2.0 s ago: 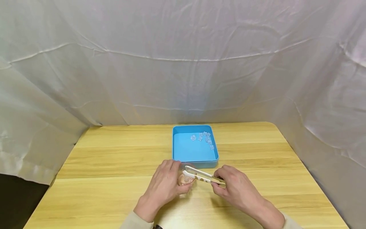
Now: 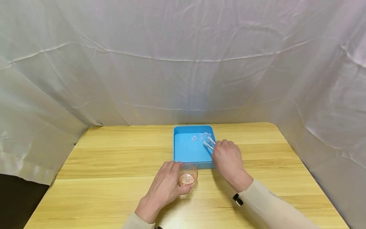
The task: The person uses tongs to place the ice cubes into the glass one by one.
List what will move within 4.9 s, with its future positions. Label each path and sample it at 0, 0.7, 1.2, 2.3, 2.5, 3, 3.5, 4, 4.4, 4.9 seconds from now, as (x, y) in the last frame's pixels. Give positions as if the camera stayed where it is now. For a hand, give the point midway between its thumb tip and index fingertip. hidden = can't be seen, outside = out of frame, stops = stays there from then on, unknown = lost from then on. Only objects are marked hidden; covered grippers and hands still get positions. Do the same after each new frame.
white and gold tongs: (211, 144) (208, 142) (208, 149) (209, 151) (210, 152) (206, 164) (205, 176) stops
clear ice cube: hidden hidden (201, 146) (199, 146) (198, 146) (189, 156) (186, 169) stops
right hand: (221, 152) (217, 149) (218, 156) (218, 159) (219, 159) (216, 171) (215, 183) stops

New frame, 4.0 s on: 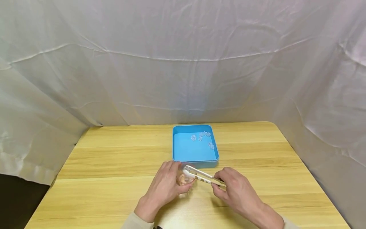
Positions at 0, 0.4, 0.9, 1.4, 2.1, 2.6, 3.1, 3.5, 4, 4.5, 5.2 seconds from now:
white and gold tongs: (205, 177) (205, 177) (204, 177) (204, 177) (204, 177) (207, 162) (216, 150) (212, 145) (208, 142) (209, 150) (210, 152)
clear ice cube: (186, 170) (187, 170) (186, 170) (188, 178) (188, 178) hidden hidden hidden hidden hidden hidden
clear ice cube: (210, 144) (210, 144) (210, 144) (210, 144) (210, 144) (210, 144) hidden hidden hidden hidden (203, 147)
right hand: (216, 183) (215, 183) (215, 183) (215, 183) (215, 183) (219, 169) (225, 160) (222, 154) (218, 149) (220, 156) (220, 158)

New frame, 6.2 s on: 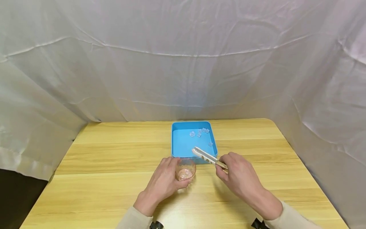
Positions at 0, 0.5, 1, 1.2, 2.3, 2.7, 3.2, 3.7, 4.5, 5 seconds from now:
white and gold tongs: (209, 158) (205, 170) (205, 173) (205, 173) (204, 174) (212, 153) (210, 146) (208, 144) (210, 147) (205, 153)
clear ice cube: (194, 149) (187, 161) (187, 166) (187, 165) hidden hidden hidden hidden hidden hidden
right hand: (220, 166) (216, 176) (216, 179) (216, 179) (216, 179) (223, 160) (221, 155) (218, 151) (221, 156) (216, 158)

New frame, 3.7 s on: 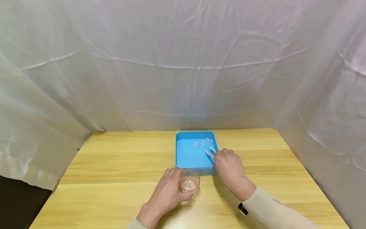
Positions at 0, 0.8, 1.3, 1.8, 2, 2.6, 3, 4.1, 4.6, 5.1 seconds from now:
white and gold tongs: (212, 153) (214, 157) (209, 162) (213, 162) (213, 163) (212, 159) (213, 160) (214, 161) (215, 161) (213, 167)
clear ice cube: hidden hidden hidden hidden hidden hidden hidden (206, 157) (204, 155) (196, 158)
right hand: (222, 161) (225, 166) (220, 168) (223, 164) (219, 165) (222, 163) (225, 165) (225, 167) (226, 169) (224, 175)

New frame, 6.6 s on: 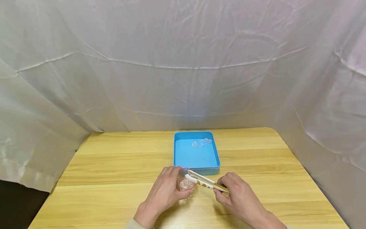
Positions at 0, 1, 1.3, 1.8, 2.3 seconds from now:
white and gold tongs: (206, 182) (210, 165) (213, 157) (213, 148) (214, 147)
right hand: (217, 189) (220, 172) (222, 163) (222, 156) (223, 154)

